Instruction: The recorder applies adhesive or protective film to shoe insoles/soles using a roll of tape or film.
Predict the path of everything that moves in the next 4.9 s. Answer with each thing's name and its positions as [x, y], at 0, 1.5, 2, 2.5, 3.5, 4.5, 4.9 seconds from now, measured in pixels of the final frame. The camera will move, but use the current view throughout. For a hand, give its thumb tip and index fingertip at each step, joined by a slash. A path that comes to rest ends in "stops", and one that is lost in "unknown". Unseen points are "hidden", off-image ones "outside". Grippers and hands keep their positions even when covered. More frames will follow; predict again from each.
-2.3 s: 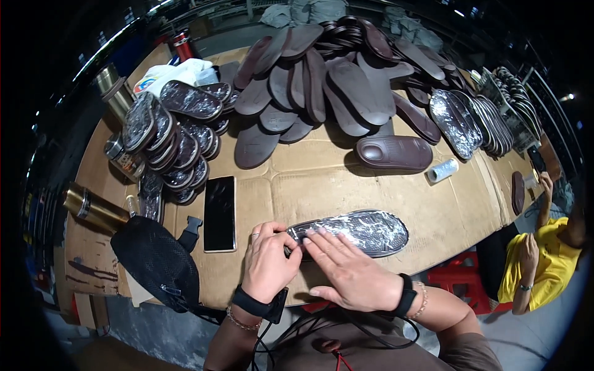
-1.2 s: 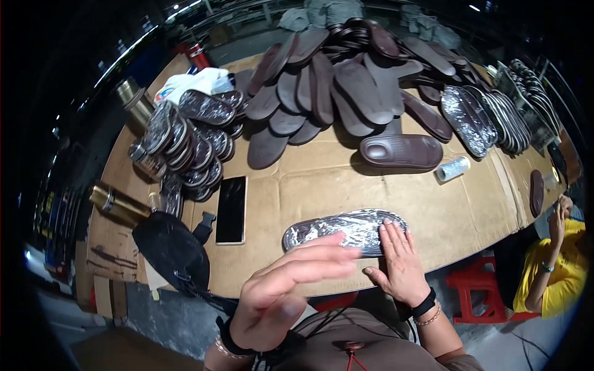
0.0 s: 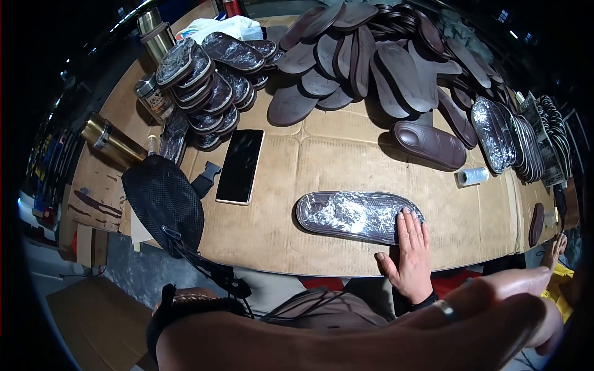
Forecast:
film-wrapped brown sole: [358, 217] [358, 217] [366, 217] [371, 223] [176, 58] stops
brown textured sole: [386, 89] [386, 89] [386, 89] [386, 89] [384, 87] [327, 132] [363, 216]
brown sole: [405, 76] [405, 76] [405, 76] [405, 76] [405, 76] [429, 110] [407, 120]
left hand: outside [310, 248]/[317, 209] [330, 216]/[328, 186] [341, 233]/[333, 227] [379, 127]/[361, 112] [296, 184]/[291, 170] [311, 270]/[323, 255]
right hand: [378, 254]/[404, 214] [319, 247]/[339, 206] [373, 248]/[395, 211] [401, 249]/[419, 223] [392, 248]/[400, 231] [437, 243]/[438, 234] [473, 172]/[489, 171]

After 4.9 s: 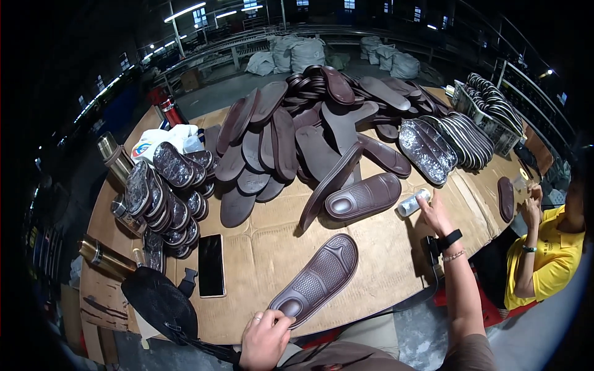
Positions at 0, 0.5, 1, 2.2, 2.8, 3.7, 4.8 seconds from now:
roll of clear film with yellow tape edge: [413, 202] [417, 210] [346, 301] [331, 296] [332, 295] [339, 305] [344, 311]
left hand: [288, 333]/[292, 320] [281, 323]/[280, 309] [330, 327]/[312, 292] [311, 307]/[310, 298] [320, 306]/[316, 297] [319, 317]/[315, 312] [318, 301]/[320, 301]
right hand: [417, 194]/[434, 185] [417, 206]/[423, 191] [351, 319]/[349, 257] [327, 315]/[333, 274] [329, 310]/[336, 275] [330, 320]/[331, 288] [337, 319]/[329, 298]

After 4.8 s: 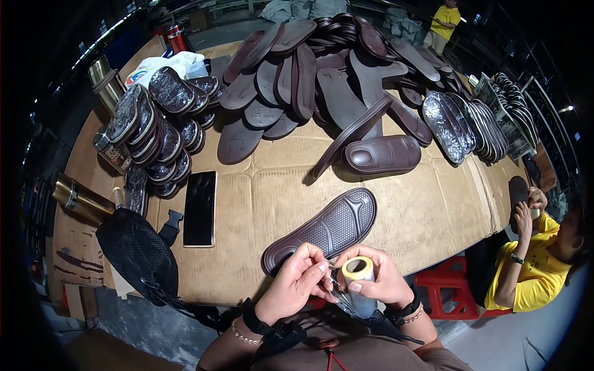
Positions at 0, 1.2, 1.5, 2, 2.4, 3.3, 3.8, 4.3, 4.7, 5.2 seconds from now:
brown textured sole: [321, 232] [342, 258] [344, 258] [344, 256] [344, 254] [348, 246] [343, 245] [343, 248] stops
roll of clear film with yellow tape edge: [360, 280] [360, 288] [361, 291] [361, 286] [357, 283] [366, 274] [368, 266] [370, 270] [369, 274] [361, 280]
left hand: [325, 263]/[325, 263] [315, 277]/[311, 251] [318, 280]/[317, 255] [326, 278]/[323, 271] [319, 271]/[314, 270] [320, 262]/[318, 254] [332, 293]/[329, 275] [321, 294]/[316, 291] [316, 279]/[319, 262] [315, 268]/[314, 264]
right hand: [345, 288]/[338, 262] [346, 302]/[341, 274] [346, 303]/[342, 275] [344, 303]/[341, 273] [341, 300]/[343, 259] [351, 280]/[350, 254] [372, 257]/[360, 232] [369, 270]/[361, 239] [364, 281]/[356, 250] [348, 293]/[344, 263]

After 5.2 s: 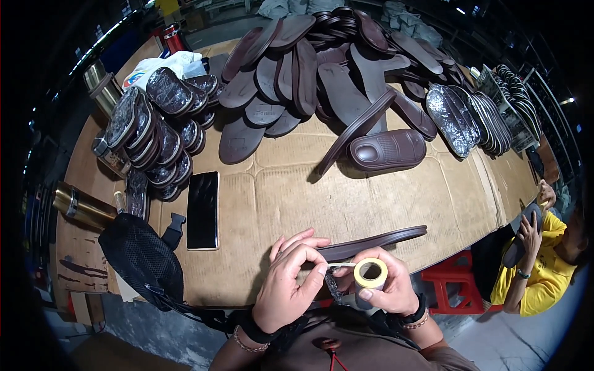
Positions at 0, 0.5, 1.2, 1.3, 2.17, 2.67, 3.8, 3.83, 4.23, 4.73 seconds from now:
roll of clear film with yellow tape edge: [369, 280] [377, 274] [380, 270] [378, 271] [376, 282] stops
left hand: [323, 269]/[322, 265] [323, 263]/[319, 264] [320, 266]/[316, 267] [319, 267]/[316, 267] [319, 276]/[311, 277] [320, 276]/[310, 279] [322, 276]/[315, 274] [322, 276]/[317, 274] [315, 283]/[328, 275] [308, 286]/[330, 279]
right hand: [357, 293]/[352, 262] [362, 285]/[371, 249] [362, 274]/[380, 249] [359, 276]/[377, 251] [359, 287]/[377, 262] stops

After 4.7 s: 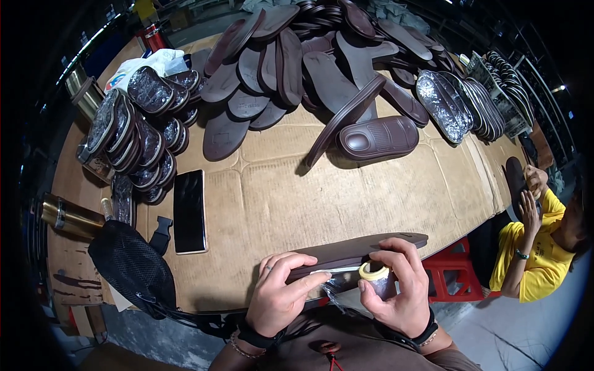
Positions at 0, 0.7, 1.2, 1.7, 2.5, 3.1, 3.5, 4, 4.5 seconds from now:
roll of clear film with yellow tape edge: [377, 279] [385, 279] [385, 279] [385, 280] [387, 277] [392, 275] [397, 271] [397, 271] [401, 268]
left hand: [303, 285]/[325, 276] [309, 284]/[328, 275] [308, 286]/[327, 274] [307, 284]/[332, 277] [312, 285]/[334, 276] [317, 284]/[339, 274] [319, 285]/[339, 273] [312, 283]/[336, 274] [314, 282]/[336, 273]
right hand: [359, 285]/[375, 255] [376, 286]/[382, 261] [370, 286]/[379, 260] [371, 288]/[377, 261] [378, 288]/[380, 263] [380, 285]/[388, 253] [383, 281]/[400, 246] [378, 281]/[399, 252] [382, 276]/[404, 252]

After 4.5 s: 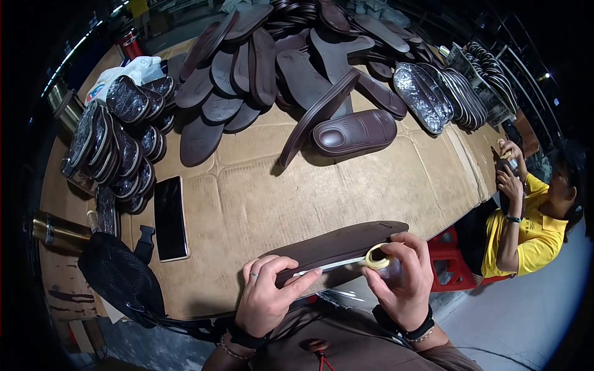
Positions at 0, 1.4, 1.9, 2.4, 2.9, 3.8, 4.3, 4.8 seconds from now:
brown textured sole: [331, 248] [343, 251] [335, 262] stops
roll of clear film with yellow tape edge: [383, 263] [396, 272] [388, 266] [384, 264] [389, 263] [392, 264] [394, 270] [394, 269]
left hand: [296, 282]/[317, 272] [304, 294]/[301, 258] [287, 296]/[293, 271] [303, 298]/[319, 280] [303, 296]/[321, 281] [312, 302]/[330, 282] stops
right hand: [365, 272]/[385, 247] [377, 276]/[393, 253] [375, 272]/[385, 244] [373, 269]/[381, 241] [374, 271]/[383, 245] [375, 269]/[387, 249] [379, 276]/[388, 255] [378, 273]/[389, 253]

